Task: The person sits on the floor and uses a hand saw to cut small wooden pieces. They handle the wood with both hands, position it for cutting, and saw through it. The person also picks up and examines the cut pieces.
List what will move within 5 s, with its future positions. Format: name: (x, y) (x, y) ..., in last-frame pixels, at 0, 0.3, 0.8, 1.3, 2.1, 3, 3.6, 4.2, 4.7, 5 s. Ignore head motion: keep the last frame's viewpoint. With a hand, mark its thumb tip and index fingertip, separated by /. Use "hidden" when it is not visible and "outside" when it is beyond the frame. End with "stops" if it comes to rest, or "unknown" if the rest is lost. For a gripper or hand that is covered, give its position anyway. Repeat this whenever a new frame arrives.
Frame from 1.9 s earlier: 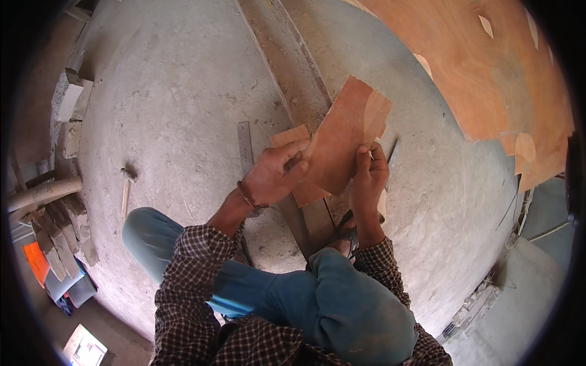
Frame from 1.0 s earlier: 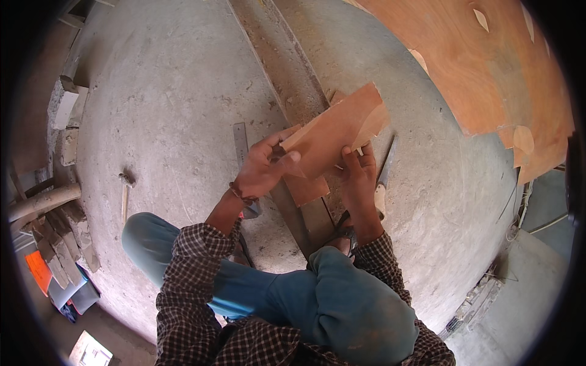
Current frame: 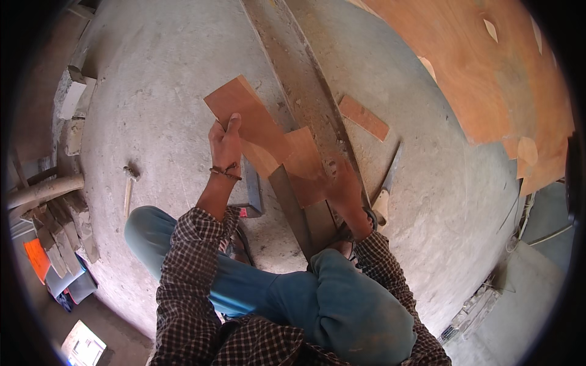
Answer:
thin plywood piece with pale patch: (248, 125) (256, 134) (255, 114) (237, 124) (242, 150) (220, 246) (204, 282) (208, 293) (218, 288) (220, 295)
thin rectangular plywood piece: (306, 167) (325, 145) (285, 142) (261, 164) (251, 150) (182, 282) (178, 311) (190, 326) (198, 334) (200, 343)
dark pencil: (332, 218) (332, 218) (332, 218) (332, 218) (319, 195) hidden hidden hidden hidden hidden
hand saw with pale handle: (387, 185) (387, 185) (387, 185) (387, 185) (387, 185) (377, 255) (396, 191) (317, 211) (227, 261) (203, 255)
left hand: (237, 114)/(240, 116) (245, 121)/(249, 120) (253, 122)/(272, 123) (231, 123)/(276, 119) (254, 121)/(246, 119) (232, 267)/(219, 239) (232, 293)/(230, 279) (244, 304)/(223, 281) (230, 296)/(221, 288) (223, 299)/(222, 289)
right hand: (323, 171)/(332, 162) (340, 158)/(337, 155) (306, 150)/(309, 140) (289, 175)/(291, 149) (315, 202)/(322, 200) (376, 259)/(389, 251) (406, 222)/(419, 205) (358, 225)/(391, 192) (302, 265)/(323, 229) (265, 271)/(266, 243)

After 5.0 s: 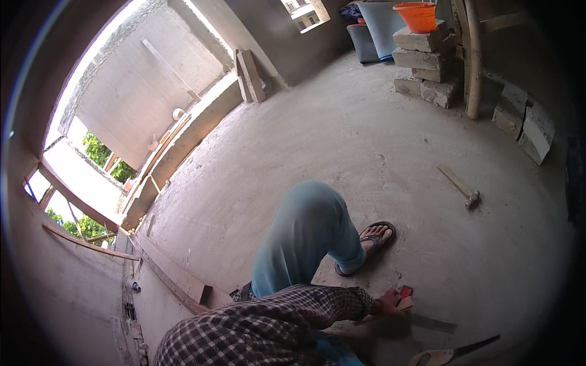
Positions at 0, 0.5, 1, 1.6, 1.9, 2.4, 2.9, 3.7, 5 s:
thin plywood piece with pale patch: (399, 305) (404, 286) (396, 276) (207, 73) (94, 45) (101, 63) (97, 109) (118, 123) (126, 89)
thin rectangular plywood piece: (399, 305) (404, 286) (396, 276) (207, 73) (94, 45) (101, 63) (97, 109) (118, 123) (126, 89)
dark pencil: hidden hidden hidden hidden (99, 19) (99, 56) (95, 104) (117, 120) (126, 84)
hand saw with pale handle: (453, 353) (449, 306) (457, 266) (441, 282) stops
wooden block: hidden hidden hidden (174, 131) (174, 131) (174, 131) (174, 131) (174, 131) (131, 83)
left hand: (403, 316)/(399, 302) (409, 299)/(398, 289) (407, 279)/(396, 267) (216, 50)/(221, 68) (105, 31)/(106, 38) (107, 57)/(108, 56) (96, 111)/(99, 111) (118, 125)/(119, 125) (129, 86)/(129, 87)
right hand: outside (423, 303)/(436, 304) (440, 291)/(451, 293) (301, 68)/(335, 71) (109, 16)/(114, 14) (103, 58)/(105, 57) (111, 82)/(112, 83) (136, 106)/(137, 105) (128, 86)/(130, 84)

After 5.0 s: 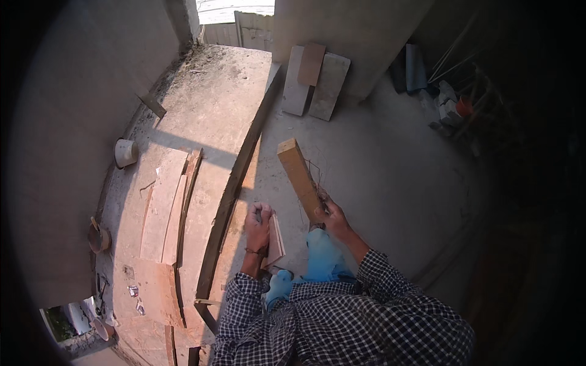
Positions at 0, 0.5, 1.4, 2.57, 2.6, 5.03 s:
thin plywood piece with pale patch: (275, 240) (492, 151) (516, 101) (523, 100) (523, 101) (478, 144)
thin rectangular plywood piece: (275, 240) (492, 151) (516, 101) (523, 100) (523, 101) (478, 144)
dark pencil: (259, 217) (474, 122) (513, 100) (522, 101) (522, 101) (477, 144)
wooden block: (301, 181) (491, 153) (513, 110) (522, 103) (521, 103) (483, 151)
left hand: (261, 209)/(263, 212) (486, 141)/(481, 140) (514, 106)/(512, 103) (522, 103)/(521, 101) (521, 104)/(521, 101) (476, 145)/(477, 144)
right hand: (311, 210)/(310, 192) (495, 165)/(497, 162) (515, 119)/(513, 119) (526, 118)/(525, 119) (526, 117)/(526, 118) (483, 150)/(483, 151)

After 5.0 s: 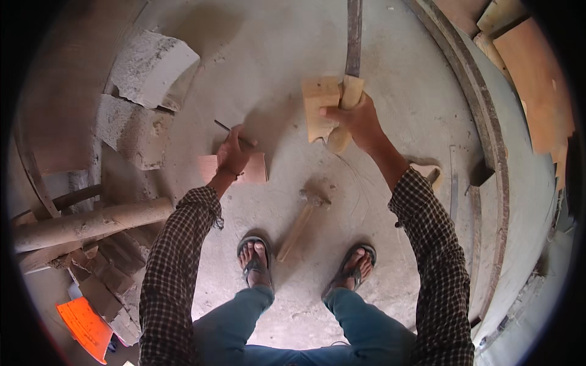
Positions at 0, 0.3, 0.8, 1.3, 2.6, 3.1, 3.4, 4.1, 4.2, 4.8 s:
thin plywood piece with pale patch: (234, 168) (207, 204) stops
thin rectangular plywood piece: (234, 168) (207, 204) stops
dark pencil: (233, 133) (228, 153) (207, 167) stops
wooden block: (320, 107) (315, 159) (276, 181) (279, 176) (280, 172) (281, 155) (281, 152) (277, 130) (279, 130) (271, 134)
machete with wooden handle: (353, 55) (350, 86) (324, 100) (275, 168) (279, 167) (322, 132) (269, 139) (259, 114) (264, 111) (266, 111)
left hand: (251, 141)/(240, 121) (229, 173)/(231, 147) (284, 188)/(266, 162) (287, 187)/(266, 161) (287, 183)/(265, 158) (284, 170)/(264, 148) (284, 168)/(264, 144) (276, 155)/(262, 127) (277, 152)/(262, 130) (269, 140)/(256, 117)
right hand: (317, 108)/(326, 91) (314, 165)/(322, 139) (326, 201)/(338, 179) (302, 246)/(311, 228) (300, 233)/(306, 219) (301, 228)/(313, 208) (297, 212)/(304, 197) (284, 186)/(291, 171) (286, 182)/(293, 168) (288, 187)/(299, 172)

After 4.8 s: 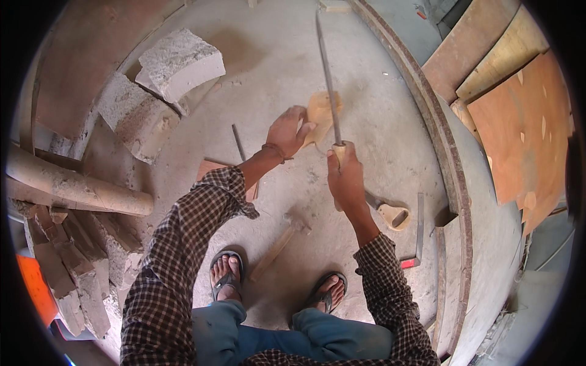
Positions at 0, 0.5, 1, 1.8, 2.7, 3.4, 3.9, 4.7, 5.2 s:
wooden block: (320, 117) (308, 121) (303, 124) (306, 104) (355, 96) (326, 114) (316, 115) (317, 116) (306, 118)
machete with wooden handle: (331, 96) (318, 100) (309, 106) (326, 90) (401, 105) (334, 105) (324, 108) (342, 106) (317, 97)
left hand: (313, 125)/(304, 108) (263, 117)/(253, 103) (234, 98)/(230, 93) (207, 88)/(209, 81) (279, 94)/(311, 125) (302, 114)/(314, 138) (297, 91)/(308, 96) (317, 125)/(310, 99) (305, 128)/(299, 109)
right hand: (331, 151)/(338, 144) (321, 150)/(328, 143) (315, 157)/(322, 152) (324, 136)/(329, 135) (354, 149)/(356, 149) (321, 165)/(331, 163) (309, 167)/(316, 169) (340, 170)/(348, 160) (318, 154)/(325, 150)

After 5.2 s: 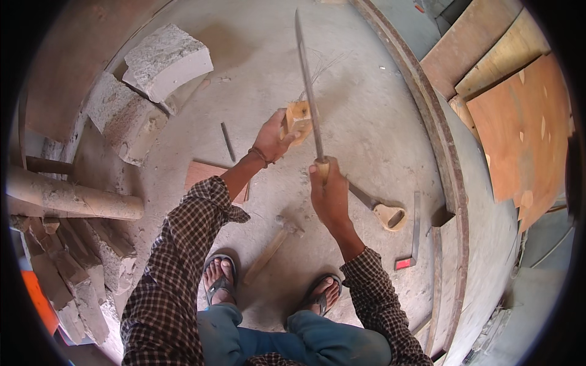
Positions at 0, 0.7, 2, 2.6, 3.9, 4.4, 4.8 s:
wooden block: (298, 122) (298, 109) (346, 61) outside (315, 131) (411, 59) (392, 65)
machete with wooden handle: (310, 101) (305, 83) (398, 91) (503, 52) (333, 117) (450, 111) (443, 125)
left hand: (297, 133)/(290, 111) (294, 126)/(284, 107) (258, 107)/(239, 83) (193, 76)/(185, 60) (179, 89)/(175, 76) (180, 82)/(177, 68) (179, 94)/(175, 80)
right hand: (312, 167)/(319, 162) (298, 145)/(303, 143) (362, 153)/(362, 153) (442, 120)/(420, 126) (334, 160)/(341, 156) (353, 153)/(360, 152) (383, 157)/(373, 161)

